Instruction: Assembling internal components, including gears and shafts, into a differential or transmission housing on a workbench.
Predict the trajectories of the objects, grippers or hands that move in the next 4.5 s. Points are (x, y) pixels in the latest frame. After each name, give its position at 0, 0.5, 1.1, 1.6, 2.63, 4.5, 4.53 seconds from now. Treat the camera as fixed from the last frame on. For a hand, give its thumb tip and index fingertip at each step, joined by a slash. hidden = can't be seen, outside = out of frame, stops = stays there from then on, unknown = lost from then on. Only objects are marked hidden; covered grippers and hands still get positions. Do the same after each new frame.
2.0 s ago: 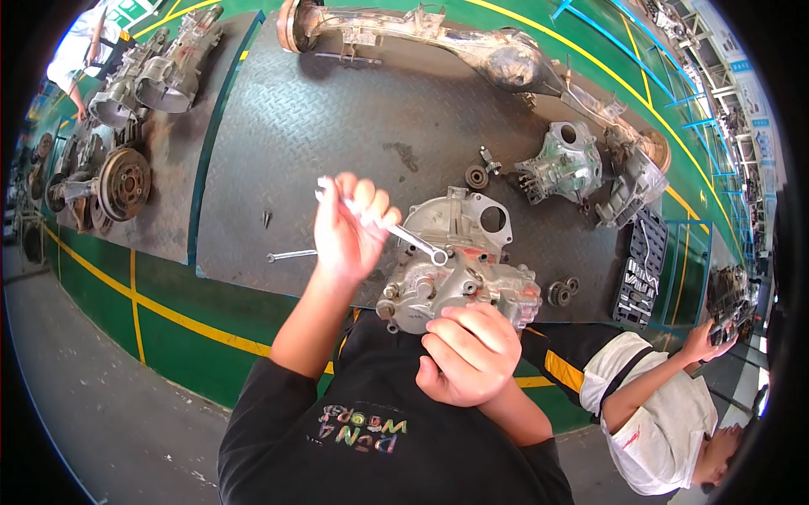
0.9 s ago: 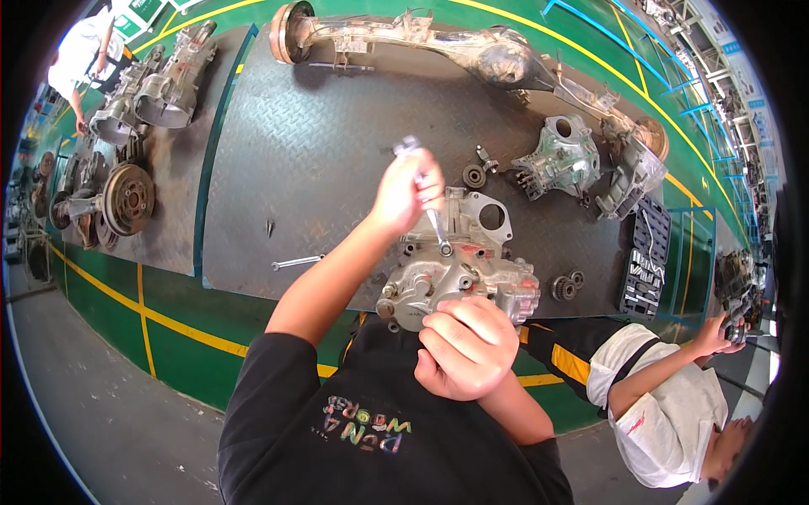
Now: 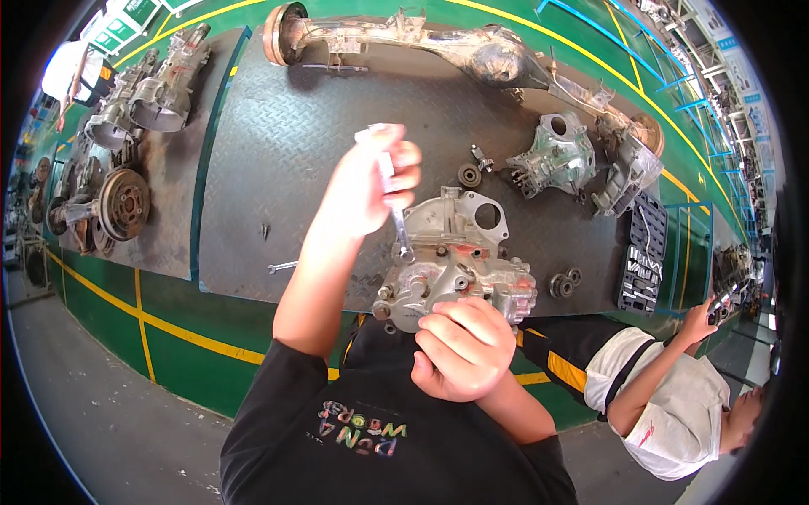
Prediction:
silver combination wrench: (391, 192) (474, 204) (474, 207) (481, 214) (371, 208) (379, 243) (374, 237)
left hand: (396, 126)/(388, 143) (512, 164)/(510, 180) (503, 165)/(509, 177) (521, 187)/(519, 198) (319, 146)/(353, 156) (308, 215)/(328, 242) (300, 207)/(321, 231)

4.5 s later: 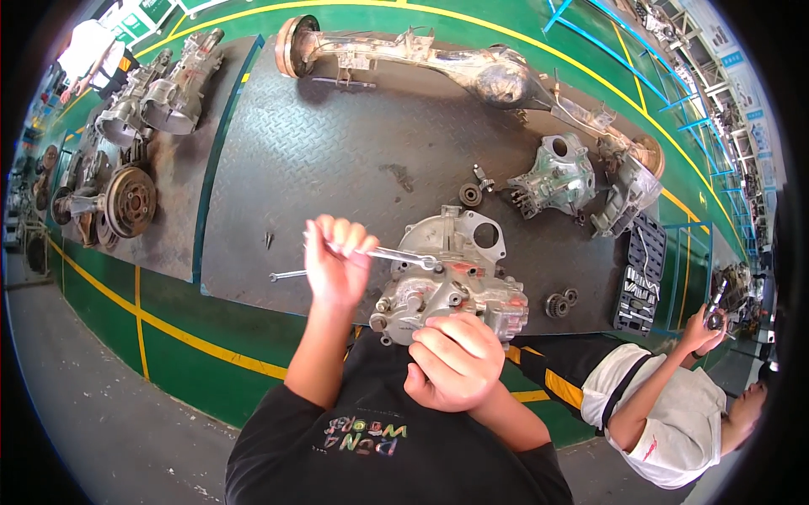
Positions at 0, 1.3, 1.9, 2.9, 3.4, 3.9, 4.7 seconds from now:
silver combination wrench: (377, 251) (463, 221) (384, 262) (469, 221) (391, 268) (425, 202) (404, 230)
left hand: (308, 218)/(327, 243) (488, 185)/(487, 195) (331, 230)/(341, 258) (502, 185)/(501, 192) (344, 251)/(350, 267) (432, 147)/(444, 154) (386, 189)/(385, 208)

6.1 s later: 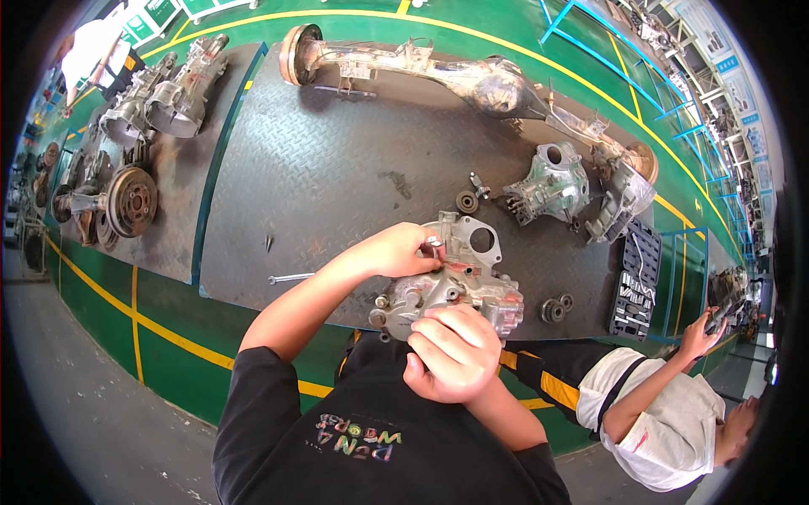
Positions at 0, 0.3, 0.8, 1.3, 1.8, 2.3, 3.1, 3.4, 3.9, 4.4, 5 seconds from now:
silver combination wrench: (426, 246) (433, 249) (435, 245) (438, 240) (444, 231) (436, 236) (420, 232) (421, 234) (419, 234) (409, 234) (417, 235)
left hand: (437, 265)/(438, 258) (439, 264)/(435, 254) (440, 263)/(439, 254) (446, 261)/(442, 254) (444, 252)/(440, 243) (437, 254)/(438, 244) (425, 243)/(423, 240) (423, 252)/(428, 247) (420, 247)/(425, 243) (411, 249)/(419, 245) (425, 256)/(433, 250)
right hand: (415, 350)/(418, 339) (414, 350)/(419, 338) (416, 343)/(422, 333) (419, 346)/(426, 332) (416, 339)/(422, 324) (413, 340)/(420, 330) (404, 337)/(414, 335) (401, 336)/(411, 334) (408, 332)/(412, 331) (394, 337)/(405, 336) (417, 334)/(420, 337)

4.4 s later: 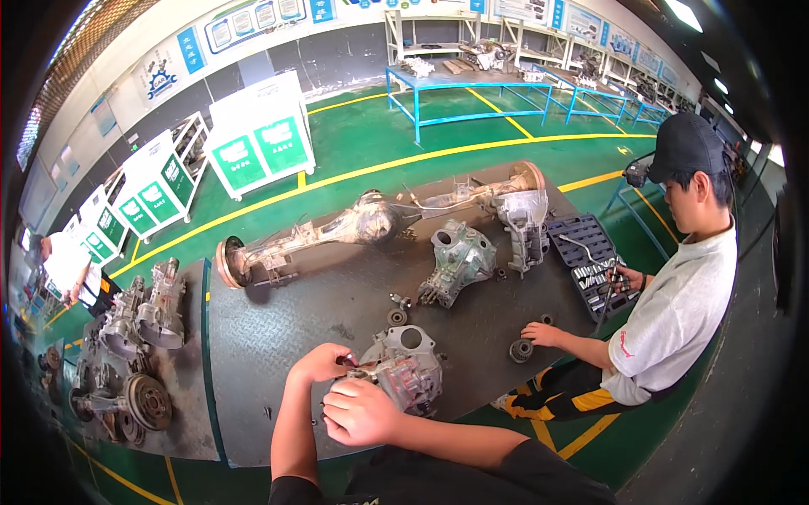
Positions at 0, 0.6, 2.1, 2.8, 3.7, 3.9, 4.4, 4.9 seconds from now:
silver combination wrench: (341, 360) (346, 358) (350, 356) (368, 347) (345, 355) (346, 356) (338, 361) (334, 357)
left hand: (348, 369)/(354, 364) (359, 370)/(363, 363) (366, 367)/(372, 362) (375, 359)/(377, 352) (357, 368)/(368, 359) (358, 368)/(368, 360) (352, 369)/(361, 362) (346, 369)/(358, 362)
right hand: (329, 418)/(337, 416) (341, 411)/(342, 411) (349, 409)/(344, 408) (350, 409)/(345, 405) (342, 410)/(342, 409) stops

